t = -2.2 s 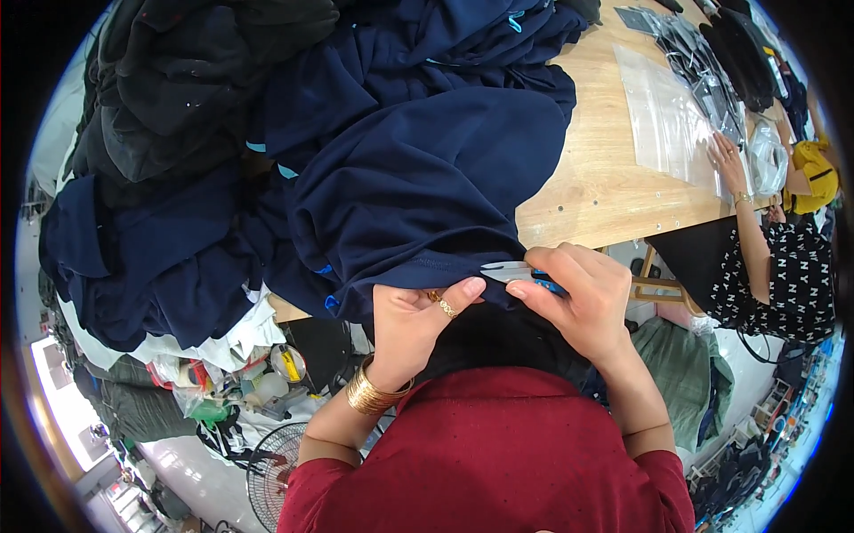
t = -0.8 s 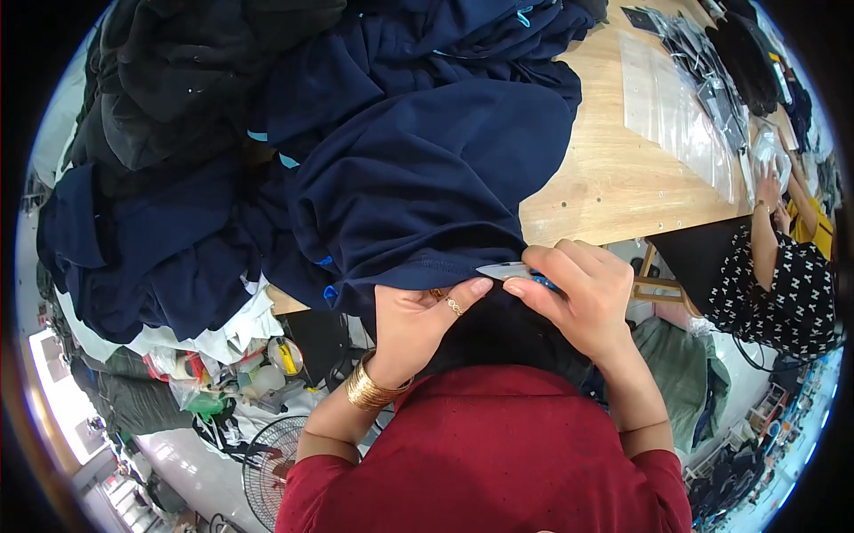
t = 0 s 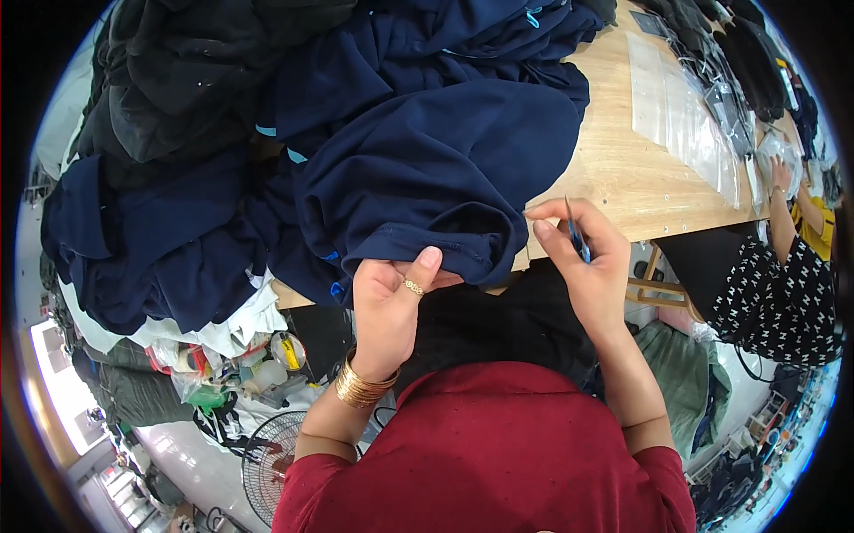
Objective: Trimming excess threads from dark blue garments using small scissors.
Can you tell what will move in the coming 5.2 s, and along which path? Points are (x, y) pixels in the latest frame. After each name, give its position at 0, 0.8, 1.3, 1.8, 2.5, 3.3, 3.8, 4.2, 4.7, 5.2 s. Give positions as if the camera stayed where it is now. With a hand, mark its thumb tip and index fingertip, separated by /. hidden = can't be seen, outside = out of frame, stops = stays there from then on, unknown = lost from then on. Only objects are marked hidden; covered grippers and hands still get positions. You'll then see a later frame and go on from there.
blue-handled thread snips: (576, 236) (534, 262) (535, 265) (541, 264) (538, 271) (541, 274) (534, 275) (533, 274) (568, 282) (569, 198)
navy garment with bright blue stripe: (430, 189) (428, 192) (429, 192) (432, 190) (433, 191) (435, 190) (432, 194) (436, 192) (436, 190) (448, 204)
left hand: (428, 250)/(434, 233) (462, 274)/(447, 253) (465, 278)/(452, 256) (468, 278)/(458, 254) (473, 275)/(463, 255) (472, 276)/(462, 256) (476, 275)/(463, 253) (474, 275)/(468, 254) (472, 270)/(465, 250) (472, 242)/(463, 212)
right hand: (533, 233)/(536, 219) (509, 282)/(533, 243) (517, 278)/(540, 245) (520, 282)/(545, 247) (521, 283)/(542, 258) (521, 288)/(543, 261) (518, 287)/(540, 261) (517, 284)/(539, 261) (507, 302)/(533, 234) (522, 225)/(531, 217)

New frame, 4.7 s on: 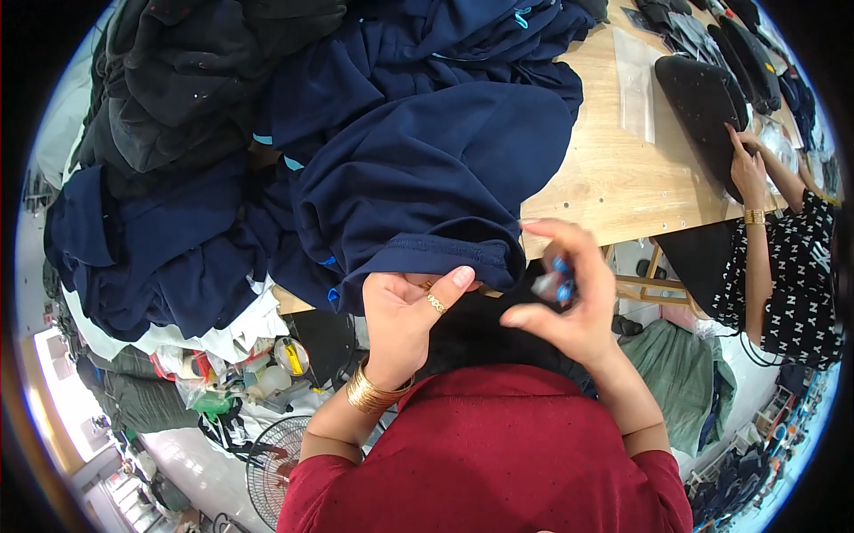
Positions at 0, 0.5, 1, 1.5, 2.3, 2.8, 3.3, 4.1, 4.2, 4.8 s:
blue-handled thread snips: (559, 281) (554, 197) (581, 159) (641, 156) (721, 177) (717, 193) (589, 195) (695, 203) (685, 200) (617, 259)
navy garment with bright blue stripe: (427, 195) (436, 207) (424, 233) (429, 227) (453, 225) (479, 221) (475, 236) (516, 235) (512, 250) (505, 247)
left hand: (464, 271)/(457, 253) (460, 244)/(451, 215) (399, 234)/(406, 232) (376, 252)/(382, 241) (382, 206)/(383, 203) (390, 184)/(384, 192) (533, 194)/(510, 190) (524, 209)/(533, 158) (575, 212)/(569, 197) (562, 227)/(538, 250)
right hand: (500, 302)/(523, 234) (509, 225)/(517, 218) (532, 188)/(532, 191) (591, 157)/(588, 142) (690, 173)/(692, 190) (692, 194)/(693, 209) (575, 213)/(578, 169) (657, 201)/(645, 196) (646, 201)/(637, 196) (595, 272)/(619, 241)

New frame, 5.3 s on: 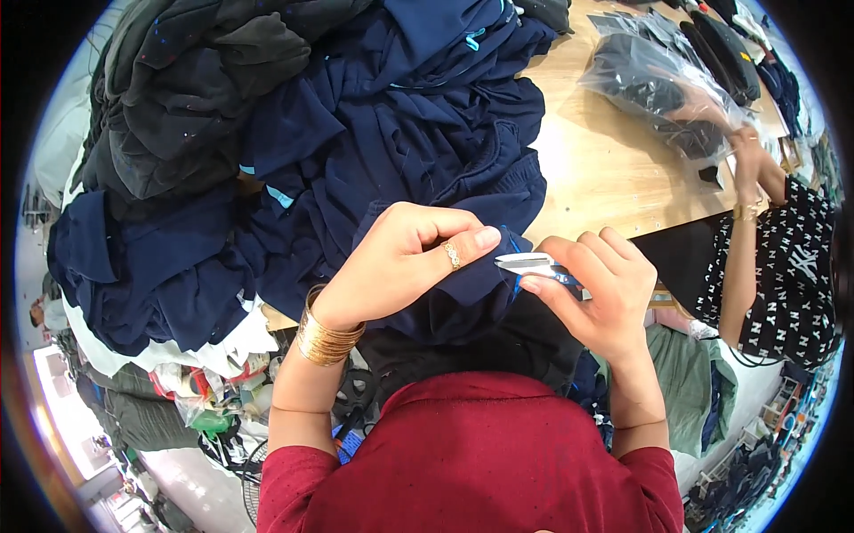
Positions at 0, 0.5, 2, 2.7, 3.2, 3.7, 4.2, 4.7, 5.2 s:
blue-handled thread snips: (547, 269) (595, 223) (514, 268) (536, 269) (523, 266) (519, 260) (511, 275) (526, 236) (516, 241)
navy garment with bright blue stripe: (447, 266) (450, 268) (410, 283) (409, 290) (408, 290) (398, 298) (403, 298) (415, 294) (413, 299)
left hand: (491, 237)/(465, 260) (491, 234)/(476, 254) (450, 220)/(473, 222) (463, 219)/(477, 236) (456, 213)/(463, 243) (453, 223)/(437, 257) (455, 218)/(462, 243) (466, 233)/(452, 256) (465, 240)/(475, 248)
right hand: (528, 282)/(550, 254) (555, 258)/(574, 216) (472, 256)/(469, 248) (485, 257)/(479, 244) (477, 252)/(471, 244) (475, 258)/(466, 225) (466, 263)/(462, 254) (490, 246)/(476, 221) (486, 254)/(486, 243)

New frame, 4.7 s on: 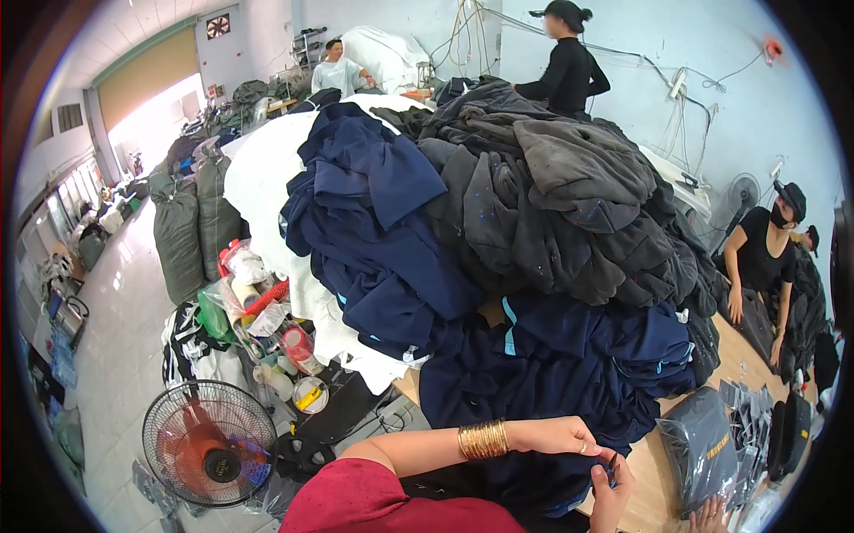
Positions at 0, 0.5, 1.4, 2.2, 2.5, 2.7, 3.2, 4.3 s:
blue-handled thread snips: (612, 473) (607, 472) (621, 476) (622, 473) (621, 471) (624, 477) (628, 460) (642, 441)
navy garment with bright blue stripe: (534, 460) (532, 461) (534, 464) (534, 466) (533, 464) (533, 463) (560, 458) (568, 439)
left hand: (596, 451)/(572, 457) (597, 452)/(587, 462) (594, 466)/(577, 468) (593, 465)/(580, 468) (588, 466)/(576, 466) (592, 466)/(579, 465) (602, 445)/(593, 452) (599, 407)/(589, 426)
right hand: (594, 466)/(597, 451) (589, 468)/(592, 464) (601, 471)/(601, 469) (602, 469)/(603, 470) (601, 467)/(601, 468) (599, 474)/(603, 473) (609, 453)/(610, 458) (624, 431)/(629, 423)

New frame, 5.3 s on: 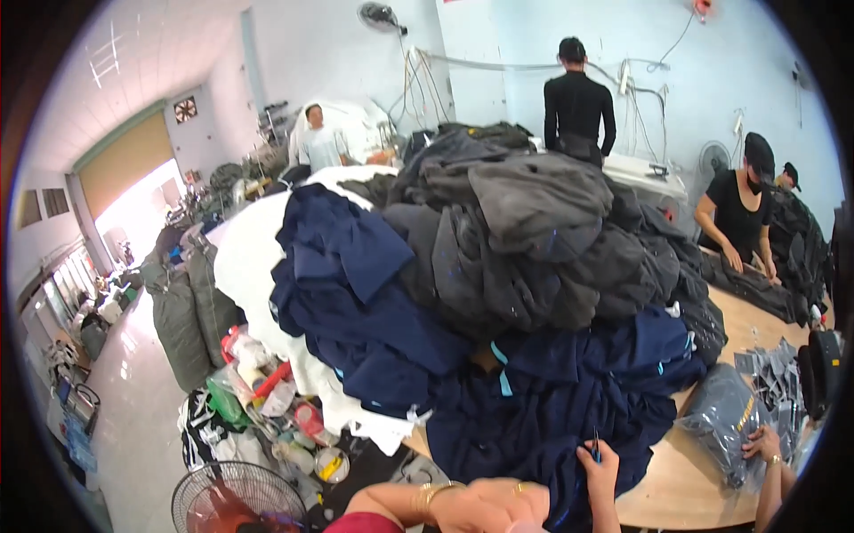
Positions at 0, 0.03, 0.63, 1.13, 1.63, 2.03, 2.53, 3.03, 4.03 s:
blue-handled thread snips: (596, 452) (596, 452) (603, 470) (620, 468) (614, 464) (615, 470) (613, 466) (645, 455) (633, 445)
navy garment with bright blue stripe: (534, 453) (533, 453) (531, 486) (539, 480) (540, 472) (540, 470) (539, 479) (556, 477) (549, 472)
left hand: outside outside (576, 470)/(576, 464) (570, 452)/(576, 436) (436, 149)/(440, 153) (435, 154)/(440, 158) (578, 470)/(604, 438) (571, 464)/(563, 465) (619, 398)/(627, 378)
right hand: (578, 450)/(584, 450) (578, 452)/(584, 451) (577, 472)/(583, 468) (599, 471)/(602, 472) (592, 467)/(596, 469) (593, 471)/(596, 472) (592, 468)/(595, 465) (621, 457)/(625, 455) (611, 444)/(612, 448)

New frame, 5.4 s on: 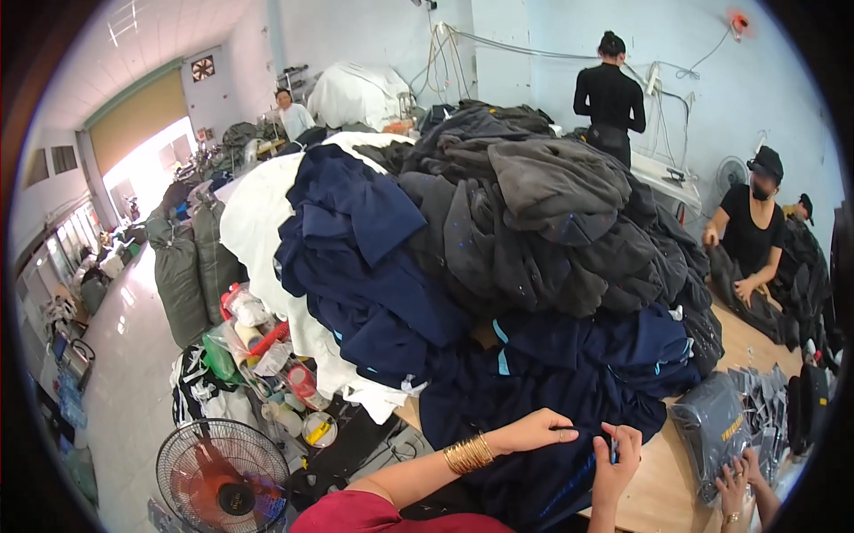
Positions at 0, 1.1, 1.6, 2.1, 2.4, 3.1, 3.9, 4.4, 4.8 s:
blue-handled thread snips: (614, 450) (600, 464) (591, 459) (601, 455) (587, 450) (597, 472) (598, 467) (587, 475) hidden
left hand: (577, 437)/(568, 443) (564, 433)/(567, 444) (558, 432)/(564, 441) (562, 427)/(566, 436) (573, 427)/(575, 440) (575, 441)/(561, 456) (564, 441)/(562, 454) stops
right hand: (596, 444)/(605, 431) (580, 449)/(592, 438) (574, 452)/(587, 438) (587, 441)/(590, 438) (573, 443)/(581, 429) (583, 457)/(588, 447) (584, 450)/(586, 444) (571, 459)/(577, 450) (576, 455)/(580, 450)

